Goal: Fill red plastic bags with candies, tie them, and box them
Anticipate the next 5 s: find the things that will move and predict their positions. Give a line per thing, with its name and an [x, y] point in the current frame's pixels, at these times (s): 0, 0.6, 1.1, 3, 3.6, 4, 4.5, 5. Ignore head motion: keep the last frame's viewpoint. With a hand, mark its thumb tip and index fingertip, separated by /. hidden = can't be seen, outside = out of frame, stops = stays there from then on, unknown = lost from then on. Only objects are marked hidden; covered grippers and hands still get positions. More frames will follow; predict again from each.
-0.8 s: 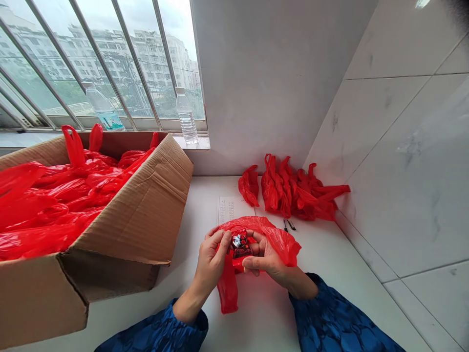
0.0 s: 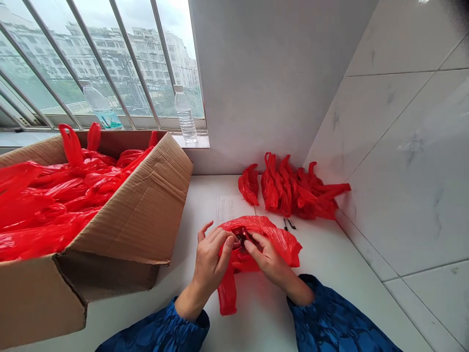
dark red wrapped candies: [240, 241] [239, 245] [239, 245] hidden [248, 243] [250, 244] [247, 246] [245, 246]
left hand: [230, 238]/[236, 246] [230, 236]/[231, 246] [229, 235]/[231, 245] [228, 250]/[241, 231] [227, 241]/[238, 227] [239, 240]/[237, 249] [238, 240]/[238, 243] [233, 237]/[239, 237]
right hand: [243, 240]/[234, 236] [243, 244]/[235, 250] [245, 242]/[237, 245] [242, 243]/[238, 238] [255, 228]/[249, 240] [254, 229]/[246, 237] [246, 239]/[243, 237] [248, 240]/[244, 237]

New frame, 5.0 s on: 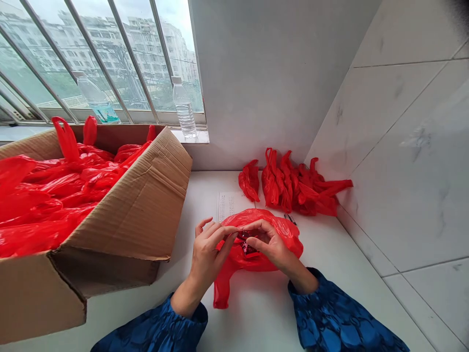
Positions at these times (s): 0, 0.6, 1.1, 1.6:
left hand: [234, 234]/[239, 233] [234, 232]/[235, 226] [233, 229]/[234, 224] [225, 231]/[228, 223]
right hand: [249, 237]/[245, 233] [244, 247]/[244, 232] [244, 249]/[244, 240] [262, 235]/[255, 232]

